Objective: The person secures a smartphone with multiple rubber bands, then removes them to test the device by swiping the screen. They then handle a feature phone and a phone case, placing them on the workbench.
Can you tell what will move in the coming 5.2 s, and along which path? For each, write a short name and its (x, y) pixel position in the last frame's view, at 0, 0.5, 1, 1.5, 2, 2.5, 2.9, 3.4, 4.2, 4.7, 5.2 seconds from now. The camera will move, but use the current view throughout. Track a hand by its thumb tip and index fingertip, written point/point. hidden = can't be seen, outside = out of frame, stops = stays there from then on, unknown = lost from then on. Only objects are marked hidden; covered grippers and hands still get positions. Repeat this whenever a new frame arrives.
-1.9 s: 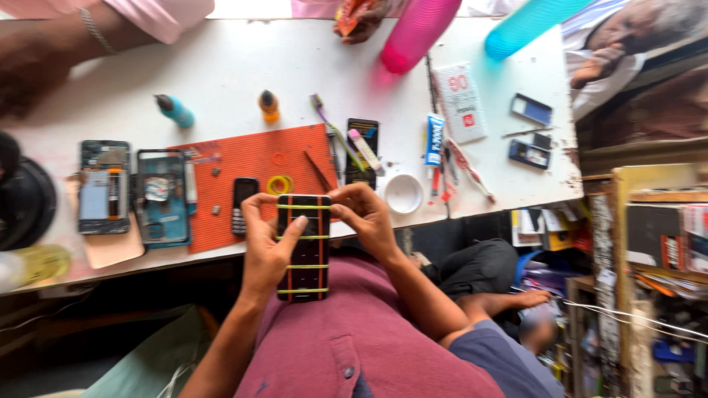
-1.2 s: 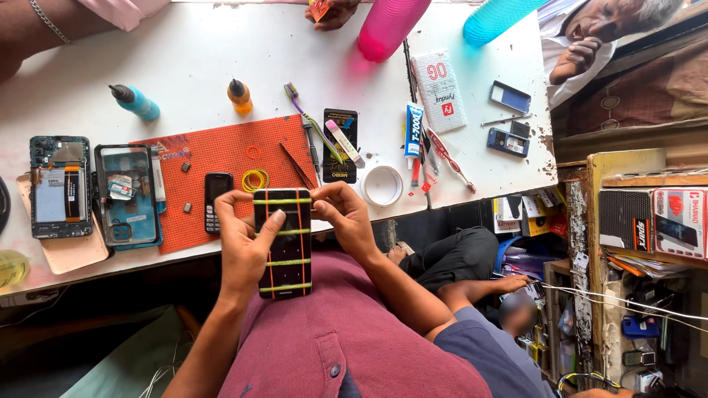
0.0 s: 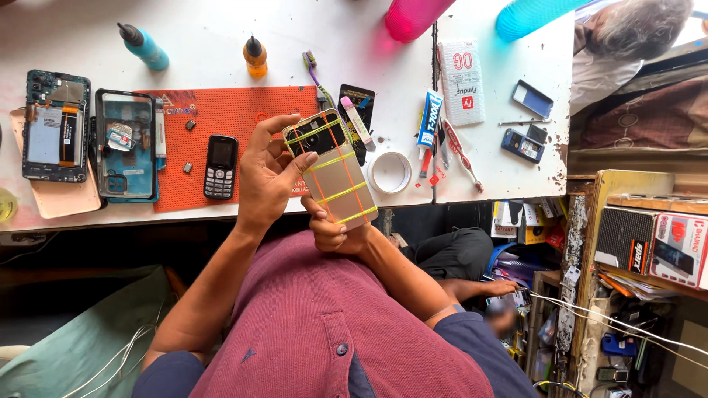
smartphone wrapped in rubber bands: (330, 171) (330, 175) (288, 190) (307, 192) (355, 191) (394, 195) (401, 201) (382, 208) (368, 204) (324, 204) (332, 204)
left hand: (314, 157)/(297, 119) (303, 144)/(298, 120) (254, 132)/(286, 117) (310, 158)/(305, 133) (172, 193)/(267, 137) (271, 175)/(346, 124) (350, 200)/(356, 152) (394, 230)/(367, 181) (369, 213)/(352, 178) (276, 197)/(336, 159) (288, 200)/(344, 162)
right hand: (337, 190)/(325, 215) (330, 191)/(316, 214) (303, 192)/(293, 187) (298, 235)/(300, 175) (358, 225)/(339, 172) (401, 240)/(373, 180) (406, 241)/(380, 180) (386, 257)/(370, 193) (369, 257)/(365, 190) (396, 206)/(383, 187) (486, 213)/(438, 205)

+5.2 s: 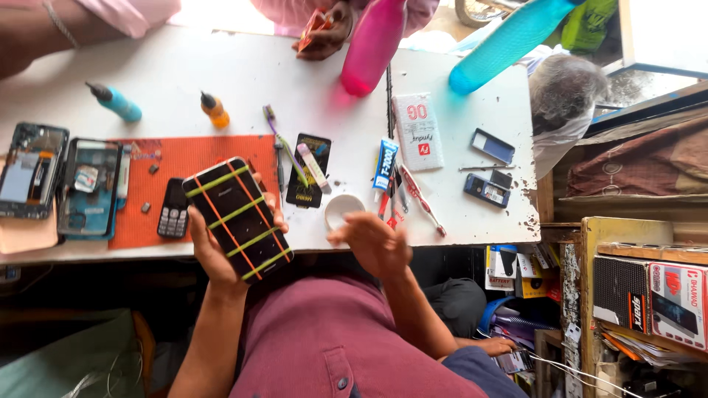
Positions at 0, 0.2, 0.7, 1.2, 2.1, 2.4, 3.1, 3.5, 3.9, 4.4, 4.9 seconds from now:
smartphone wrapped in rubber bands: (238, 220) (245, 229) (248, 225) (246, 226) (245, 224) (249, 224) (254, 222) (251, 220) (251, 221) (257, 224) (218, 227)
left hand: (185, 212)/(255, 182) (192, 214)/(263, 187) (197, 211)/(265, 186) (193, 211)/(262, 185) (192, 212)/(259, 182) (196, 210)/(262, 183) (204, 210)/(272, 178) (202, 210)/(271, 177) (200, 209)/(274, 181) (225, 198)/(265, 194) (221, 211)/(235, 218)
right hand: (397, 234)/(349, 226) (472, 250)/(415, 254) (321, 234)/(303, 231) (321, 236)/(303, 233) (322, 236)/(304, 234) (323, 236)/(305, 233) (323, 240)/(307, 239) (324, 239)/(307, 236) stops

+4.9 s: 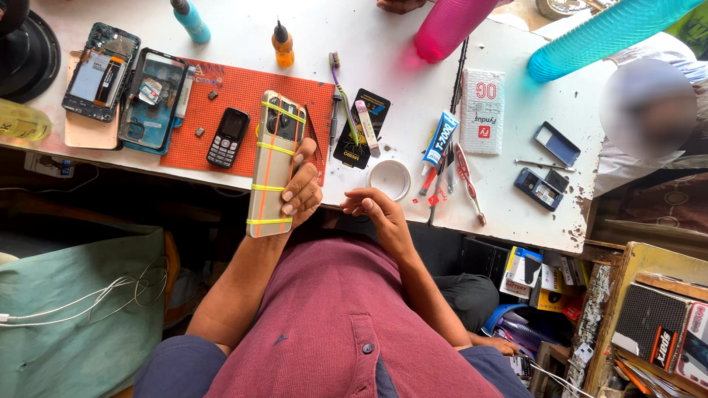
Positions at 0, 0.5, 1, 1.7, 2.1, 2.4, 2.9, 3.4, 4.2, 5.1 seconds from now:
smartphone wrapped in rubber bands: (277, 165) (332, 170) (333, 174) (330, 176) (330, 181) (329, 192) (307, 205) (221, 286) (199, 222) hidden
left hand: (283, 149)/(294, 160) (304, 143)/(326, 149) (308, 147)/(326, 160) (306, 147)/(324, 163) (307, 154)/(324, 169) (332, 182)/(331, 171) (317, 200)/(303, 183) (207, 289)/(215, 279) (235, 351)/(238, 349) (229, 325)/(233, 326)
right hand: (367, 200)/(349, 194) (368, 195)/(371, 162) (360, 200)/(366, 167) (360, 200)/(361, 181) (357, 205)/(358, 195) (358, 211)/(363, 187) (336, 233)/(335, 213) (255, 296)/(251, 285) (193, 217)/(190, 220) (206, 159)/(220, 152)

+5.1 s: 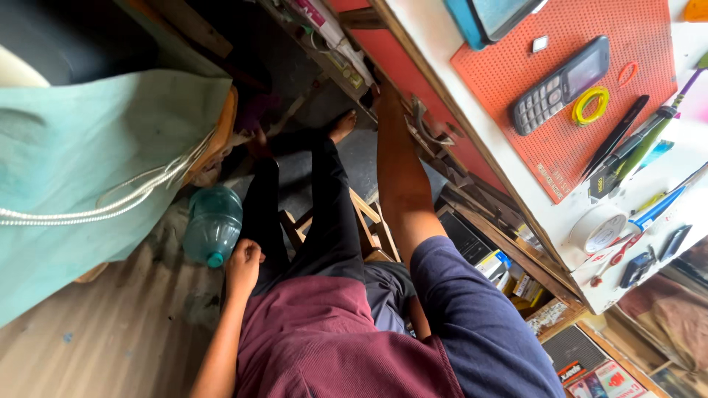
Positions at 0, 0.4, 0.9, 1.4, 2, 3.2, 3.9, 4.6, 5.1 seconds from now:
black smartphone in a dark case: hidden hidden (351, 201) (455, 294) (538, 263) (682, 275) (677, 294) (678, 289) (669, 286)
left hand: (257, 245)/(258, 246) (248, 235)/(250, 238) (307, 183)/(324, 180) (467, 282)/(518, 263) (614, 223)/(611, 242) (624, 178)/(574, 191) (613, 184)/(572, 194) stops
right hand: (377, 50)/(390, 49) (395, 74)/(409, 72) (364, 227)/(366, 218) (460, 315)/(440, 279) (565, 255)/(498, 235) (635, 256)/(665, 274) (656, 289)/(662, 291) (658, 288)/(664, 286) (673, 307)/(650, 274)

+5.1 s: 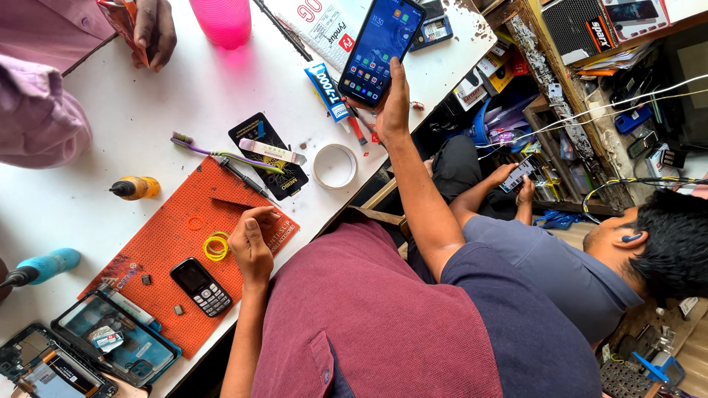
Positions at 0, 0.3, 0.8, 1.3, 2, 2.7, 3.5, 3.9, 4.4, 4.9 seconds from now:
black smartphone in a dark case: (381, 50) (380, 51) (379, 50) (379, 52) (381, 51) (318, 103) (317, 103) (374, 72) (405, 55) (408, 52)
left hand: (249, 216)/(270, 209) (249, 215)/(270, 210) (250, 214)/(271, 208) (250, 214)/(272, 208) (254, 211)/(272, 206) (320, 158)/(279, 99) (322, 154)/(287, 102) (282, 182)/(273, 156) (254, 194)/(259, 175) (252, 195)/(259, 175)
right hand: (396, 61)/(374, 56) (409, 63)/(376, 50) (402, 62)/(372, 55) (405, 65)/(369, 55) (406, 71)/(374, 60) (344, 118)/(316, 106) (345, 117)/(316, 108) (395, 93)/(373, 74) (390, 87)/(404, 60) (390, 84)/(407, 56)

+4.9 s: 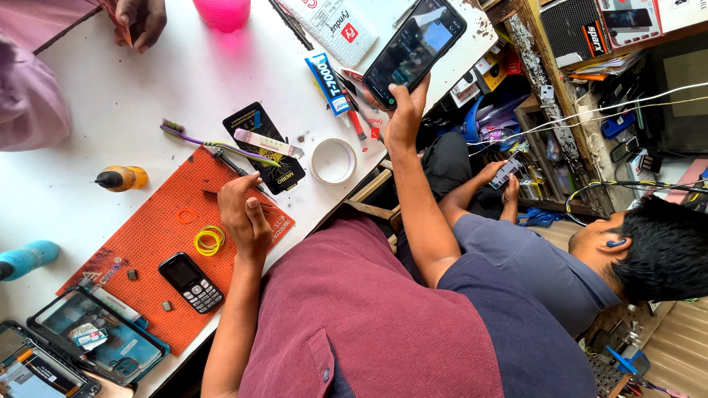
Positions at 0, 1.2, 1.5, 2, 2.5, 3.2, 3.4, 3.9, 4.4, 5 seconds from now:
black smartphone in a dark case: (415, 51) (427, 56) (427, 55) (425, 58) (421, 59) (417, 58) (424, 57) (429, 56) (421, 60) (421, 70)
right hand: (395, 84)/(413, 55) (405, 84)/(430, 60) (405, 85)/(432, 61) (402, 85)/(428, 63) (401, 84)/(421, 62) (398, 85)/(420, 62) (398, 84)/(428, 63) (405, 84)/(425, 62) (403, 91)/(420, 68) (436, 86)/(416, 72)

